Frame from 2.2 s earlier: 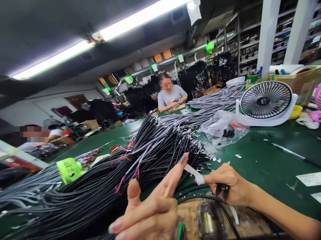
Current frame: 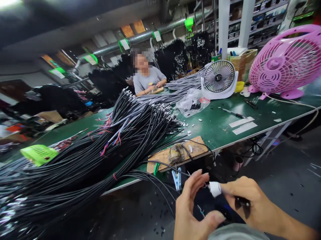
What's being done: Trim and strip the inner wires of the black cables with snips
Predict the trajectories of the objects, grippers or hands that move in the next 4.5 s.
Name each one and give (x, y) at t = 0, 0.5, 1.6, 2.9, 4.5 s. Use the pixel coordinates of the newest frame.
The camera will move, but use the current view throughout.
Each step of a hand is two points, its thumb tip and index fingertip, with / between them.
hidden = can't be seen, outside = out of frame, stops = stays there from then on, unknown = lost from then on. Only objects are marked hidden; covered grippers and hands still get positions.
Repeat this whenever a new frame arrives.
black thread snips: (243, 203) (242, 221) (223, 209) (240, 202) (245, 176)
white tape strip: (215, 189) (199, 201) (196, 189) (216, 194) (226, 179)
left hand: (222, 212)/(199, 173) (186, 200)/(185, 179) (188, 198)/(183, 202) unknown
right hand: (229, 202)/(215, 198) (224, 219)/(211, 213) (214, 193)/(204, 192) (224, 207)/(225, 214) (236, 170)/(229, 187)

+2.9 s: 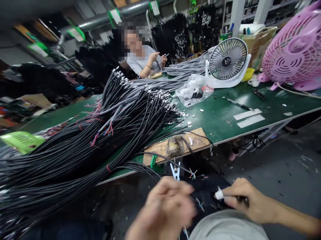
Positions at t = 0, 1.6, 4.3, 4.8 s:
black thread snips: (243, 200) (252, 175) (269, 161) (238, 179)
white tape strip: (219, 194) (236, 183) (320, 111) (320, 111)
right hand: (225, 204)/(225, 210) (243, 169)/(232, 185) (251, 152)/(235, 143) (236, 165)/(221, 159)

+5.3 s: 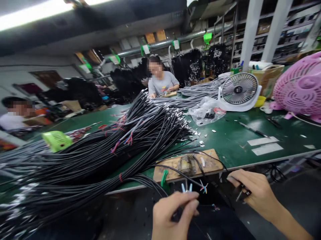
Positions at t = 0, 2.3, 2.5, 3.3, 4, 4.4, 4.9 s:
black thread snips: (243, 192) (198, 141) (199, 128) (200, 125) (200, 128) (198, 129) (198, 131)
black cable: hidden (181, 142) (185, 132) (180, 135) stops
right hand: (233, 180)/(226, 178) (195, 145)/(190, 144) (191, 130)/(190, 131) (189, 125)/(192, 132) (190, 127)/(190, 131) (188, 130)/(187, 133) (190, 132)/(188, 134)

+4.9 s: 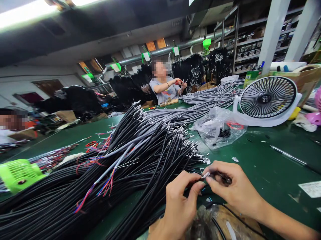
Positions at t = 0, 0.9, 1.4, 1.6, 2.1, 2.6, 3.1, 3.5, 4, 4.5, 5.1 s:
black thread snips: (222, 177) (221, 178) (214, 171) (213, 173) (214, 175) (215, 176) (218, 168) (223, 213) (220, 168) (218, 166) (219, 164)
black cable: (193, 184) (193, 183) (183, 174) (184, 174) (187, 177) (189, 177) (192, 186) (191, 185) (195, 186) (206, 190) hidden
black cable: hidden hidden hidden hidden hidden hidden hidden hidden hidden (197, 169) (190, 183)
left hand: (200, 180)/(204, 183) (200, 183)/(204, 181) (193, 168)/(194, 172) (195, 170)/(196, 173) (197, 172)/(198, 176) (199, 173)/(199, 180) (196, 183)/(203, 183) (199, 179)/(203, 187) (204, 184)/(204, 202) (199, 178)/(199, 162) (202, 178)/(204, 178)
right hand: (208, 179)/(204, 181) (208, 179)/(202, 179) (204, 171)/(200, 159) (203, 173)/(196, 167) (203, 172)/(195, 170) (205, 173)/(198, 170) (204, 175)/(209, 184) (216, 191)/(203, 186) (206, 166)/(209, 173) (211, 167)/(211, 169) (206, 170)/(205, 174)

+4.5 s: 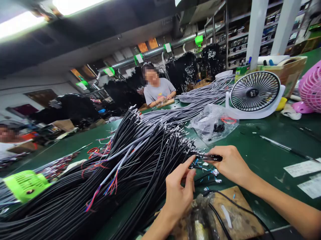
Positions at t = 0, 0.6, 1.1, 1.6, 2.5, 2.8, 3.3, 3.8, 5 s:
black thread snips: (212, 158) (212, 155) (206, 165) (210, 157) (214, 173) stops
black cable: (193, 162) (187, 174) (195, 168) (195, 170) (185, 173) (185, 173) (186, 172) (186, 173) (184, 176)
left hand: (194, 169)/(194, 155) (198, 169)/(199, 169) (205, 173)/(200, 171) unknown
right hand: (206, 159)/(206, 161) (200, 161)/(200, 166) (203, 168)/(199, 166) (199, 166)/(201, 169) (198, 171)/(190, 170) stops

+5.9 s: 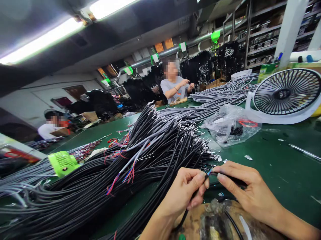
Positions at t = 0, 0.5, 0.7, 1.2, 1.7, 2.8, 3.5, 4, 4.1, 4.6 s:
black thread snips: (234, 181) (236, 172) (230, 169) (231, 169) (233, 168) (233, 173) (236, 165) (240, 167) (239, 174) (240, 173)
black cable: (198, 187) (208, 182) (208, 182) (203, 185) (203, 188) (203, 182) (210, 189) (205, 184) (205, 184) (205, 181)
left hand: (209, 172)/(205, 193) (217, 182)/(218, 187) (214, 180)/(217, 184) (213, 178)/(218, 187) (215, 181)/(220, 191) (212, 177)/(214, 193) (216, 188)/(216, 196) (215, 180)/(212, 190) (215, 181)/(212, 190) (214, 179)/(215, 187)
right hand: (219, 177)/(209, 173) (218, 171)/(222, 178) (218, 173)/(222, 181) (217, 172)/(222, 178) (230, 157)/(232, 163) (221, 171)/(222, 175) (224, 173)/(232, 184) (223, 167)/(223, 171) (221, 172)/(219, 175) (221, 175)/(220, 180)

